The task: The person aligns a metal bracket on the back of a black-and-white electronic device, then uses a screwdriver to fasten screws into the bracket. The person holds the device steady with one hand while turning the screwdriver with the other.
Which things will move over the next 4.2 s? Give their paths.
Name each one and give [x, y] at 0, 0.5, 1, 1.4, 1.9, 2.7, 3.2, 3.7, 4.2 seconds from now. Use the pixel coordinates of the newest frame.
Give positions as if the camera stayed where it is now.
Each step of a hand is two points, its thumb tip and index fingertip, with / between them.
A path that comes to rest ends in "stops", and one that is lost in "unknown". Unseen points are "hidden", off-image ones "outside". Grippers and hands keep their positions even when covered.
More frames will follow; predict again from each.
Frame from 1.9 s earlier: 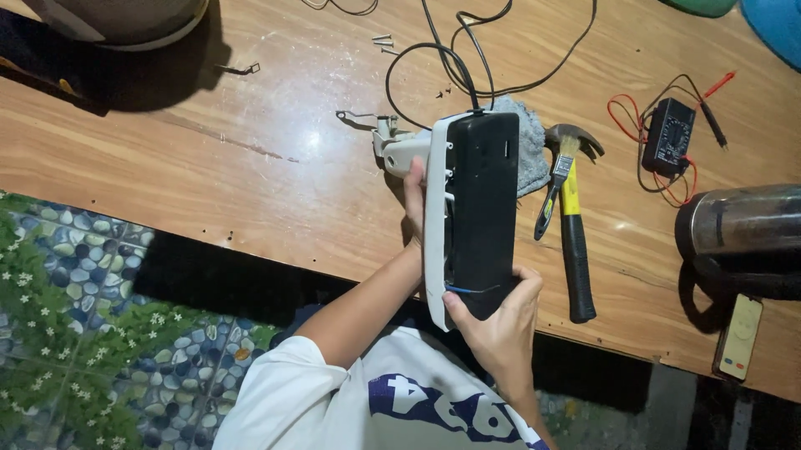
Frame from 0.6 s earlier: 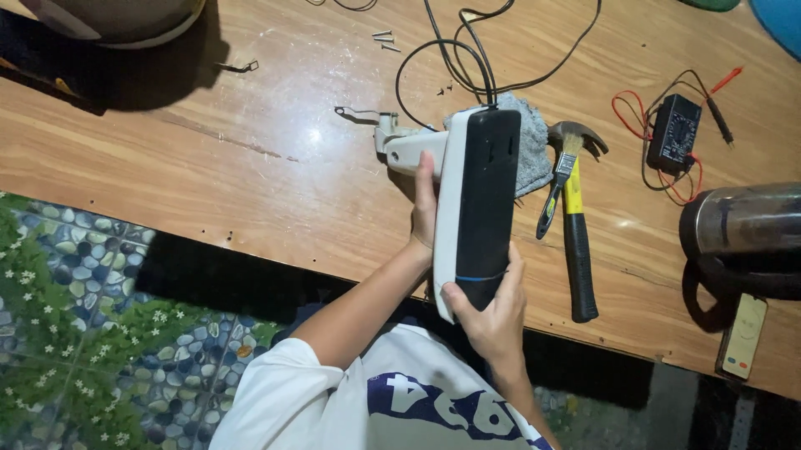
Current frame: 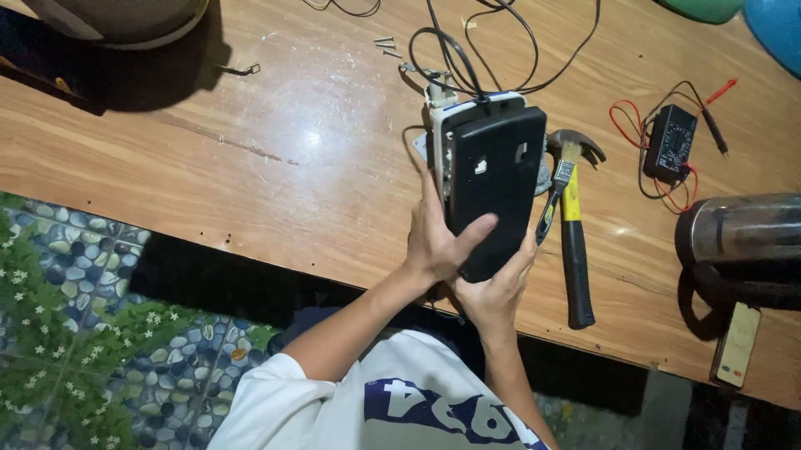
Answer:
white wall-fan base housing with cords: [444, 169] [444, 163] [449, 166] [445, 171] [438, 174] [426, 176] [423, 179] [430, 179] [451, 153]
black plastic back cover: [496, 190] [487, 185] [493, 186] [490, 183] [483, 185] [467, 187] [470, 186] [472, 186] [435, 210]
left hand: [501, 210]/[467, 167] [490, 191]/[460, 184] [458, 187]/[460, 189] [433, 167]/[468, 162] [418, 181]/[450, 165] [415, 186]/[462, 190] [413, 178]/[458, 201] [423, 190]/[459, 184] [436, 215]/[444, 174]
right hand: [435, 261]/[521, 222] [443, 267]/[523, 218] [444, 261]/[523, 209] [437, 264]/[527, 212] [465, 257]/[521, 212] [435, 274]/[495, 202] [443, 272]/[504, 208] [447, 272]/[501, 237] [490, 259]/[524, 219]

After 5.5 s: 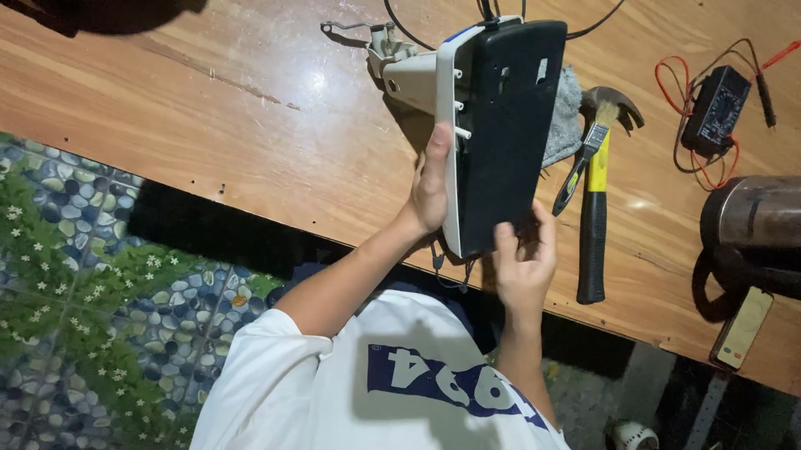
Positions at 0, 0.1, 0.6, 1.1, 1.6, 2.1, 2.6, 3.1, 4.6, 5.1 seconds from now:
white wall-fan base housing with cords: [448, 119] [449, 120] [452, 121] [445, 122] [442, 123] [424, 103] [422, 71] [429, 70] [434, 61] [399, 75]
black plastic back cover: [507, 135] [503, 137] [511, 138] [491, 134] [486, 135] [474, 121] [474, 92] [446, 74] [443, 69] [409, 82]
left hand: [437, 133]/[483, 129] [434, 134]/[481, 130] [430, 137]/[482, 140] [435, 140]/[470, 125] [435, 141]/[464, 119] [429, 135]/[444, 146] [499, 97]/[452, 95] [441, 30]/[428, 22] outside [386, 28]/[383, 24]
right hand: [498, 228]/[530, 202] [467, 233]/[530, 188] [461, 237]/[533, 189] [456, 232]/[515, 185] [452, 232]/[505, 184] [434, 223]/[526, 174] [451, 203]/[528, 132] [430, 234]/[435, 219] [468, 267]/[465, 253] [484, 284]/[484, 271]

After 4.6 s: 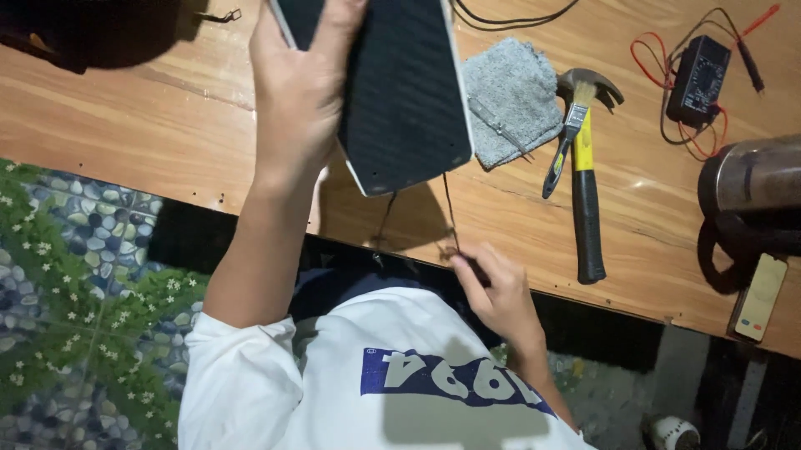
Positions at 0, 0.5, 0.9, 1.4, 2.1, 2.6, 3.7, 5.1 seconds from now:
white wall-fan base housing with cords: [382, 69] [357, 85] [411, 100] [398, 99] [364, 71] [313, 92] [323, 104] [352, 121]
black plastic back cover: [390, 75] [367, 91] [421, 102] [410, 105] [372, 72] [319, 93] [335, 111] [365, 129]
metal keyhole bracket: hidden hidden hidden hidden [453, 97] [453, 97] [433, 92] [338, 53]
left hand: [351, 2]/[347, 4] [336, 44]/[341, 42] [414, 79]/[404, 68] [394, 76]/[389, 63] [357, 67]/[352, 59] [335, 107]/[309, 89] [381, 121]/[335, 107] [356, 81]/[287, 38]
right hand: [456, 263]/[452, 249] [474, 279]/[473, 265] [421, 247]/[423, 236] [437, 276]/[423, 273] [461, 260]/[453, 231] [472, 191]/[470, 170] [445, 98]/[447, 91] [353, 52]/[345, 15]

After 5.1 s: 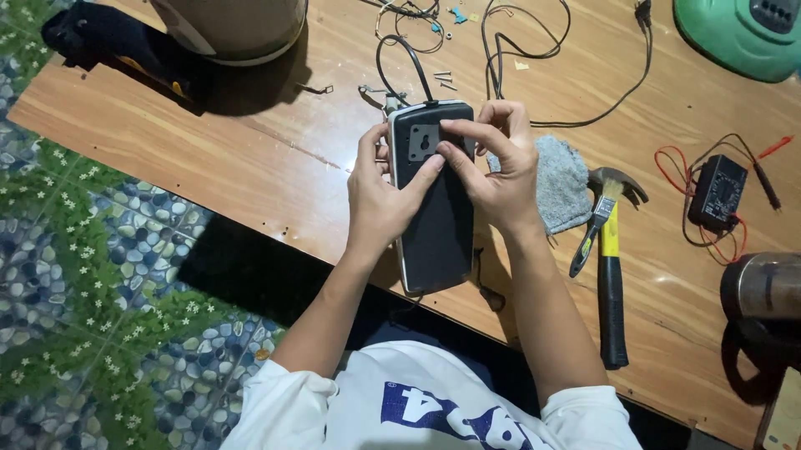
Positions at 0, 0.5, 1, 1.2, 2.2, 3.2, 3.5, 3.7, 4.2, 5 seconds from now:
left hand: [437, 162]/[388, 126] [428, 150]/[392, 113] [425, 153]/[393, 112] [435, 148]/[396, 111] [444, 139]/[424, 115] [442, 146]/[424, 115] [443, 146]/[424, 115] [441, 146]/[424, 115] [444, 147]/[428, 117] [448, 153]/[432, 122]
right hand: [441, 142]/[444, 118] [435, 149]/[434, 121] [437, 149]/[429, 125] [439, 145]/[427, 124] [443, 139]/[437, 113] [452, 149]/[467, 114] [453, 152]/[469, 120] [454, 150]/[468, 120] [455, 148]/[469, 119] [531, 184]/[535, 163]

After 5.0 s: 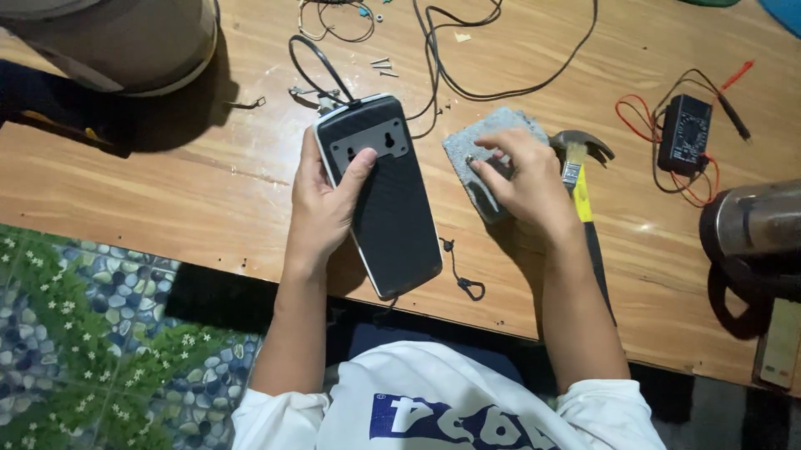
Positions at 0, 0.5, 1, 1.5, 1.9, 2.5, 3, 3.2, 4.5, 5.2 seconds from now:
white wall-fan base housing with cords: [373, 191] [374, 193] [348, 200] [337, 214] [333, 221] [325, 221] [326, 219] [319, 220] [300, 231] [302, 229]
black plastic back cover: [380, 198] [381, 198] [354, 207] [342, 220] [340, 227] [332, 228] [333, 227] [328, 227] [310, 234] [312, 235]
metal keyhole bracket: [369, 146] [368, 147] [335, 165] [319, 178] [320, 182] [309, 175] [306, 172] [301, 171] [288, 180] [287, 181]
silver screw: [388, 74] [388, 74] [388, 74] [388, 74] [385, 72] [380, 69] [375, 66] [356, 104] [308, 153] [308, 150]
left hand: [375, 151]/[353, 121] [376, 155]/[353, 129] [336, 168]/[313, 142] [322, 187]/[301, 165] [323, 190]/[299, 161] [321, 183]/[292, 150] [315, 182]/[288, 148] [316, 183]/[286, 151] [298, 183]/[266, 147] [298, 185]/[264, 144]
right hand: [478, 161]/[477, 138] [486, 183]/[485, 164] [482, 178]/[483, 157] [407, 84]/[401, 72] [388, 72]/[390, 69] [387, 77]/[395, 64] [379, 71]/[373, 62] [366, 104]/[354, 94] [320, 148]/[304, 151] [317, 155]/[317, 156]

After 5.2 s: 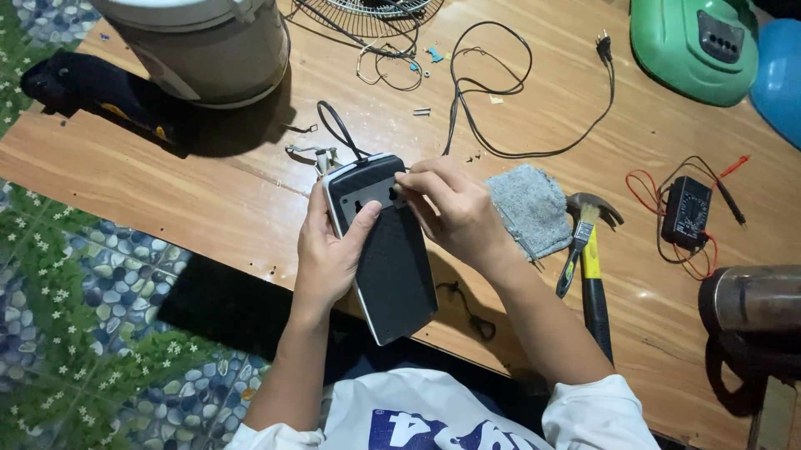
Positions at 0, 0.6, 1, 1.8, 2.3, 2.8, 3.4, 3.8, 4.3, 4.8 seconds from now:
silver screw: [422, 114] [422, 114] [422, 114] [422, 114] hidden hidden [444, 143] [410, 196] hidden hidden
left hand: [384, 205]/[358, 168] [383, 208]/[358, 174] [384, 209]/[359, 177] [382, 208]/[360, 177] [383, 207]/[362, 177] [382, 212]/[361, 184] [385, 217]/[365, 187] [385, 217]/[368, 186] [377, 222]/[360, 182] [373, 222]/[359, 183]
right hand: [403, 184]/[404, 185] [395, 183]/[406, 180] [392, 183]/[398, 176] [428, 120]/[425, 107] [428, 115]/[428, 115] [436, 105]/[430, 99] [449, 150]/[445, 136] [419, 202]/[417, 182] [389, 219]/[378, 215] [370, 222]/[362, 220]

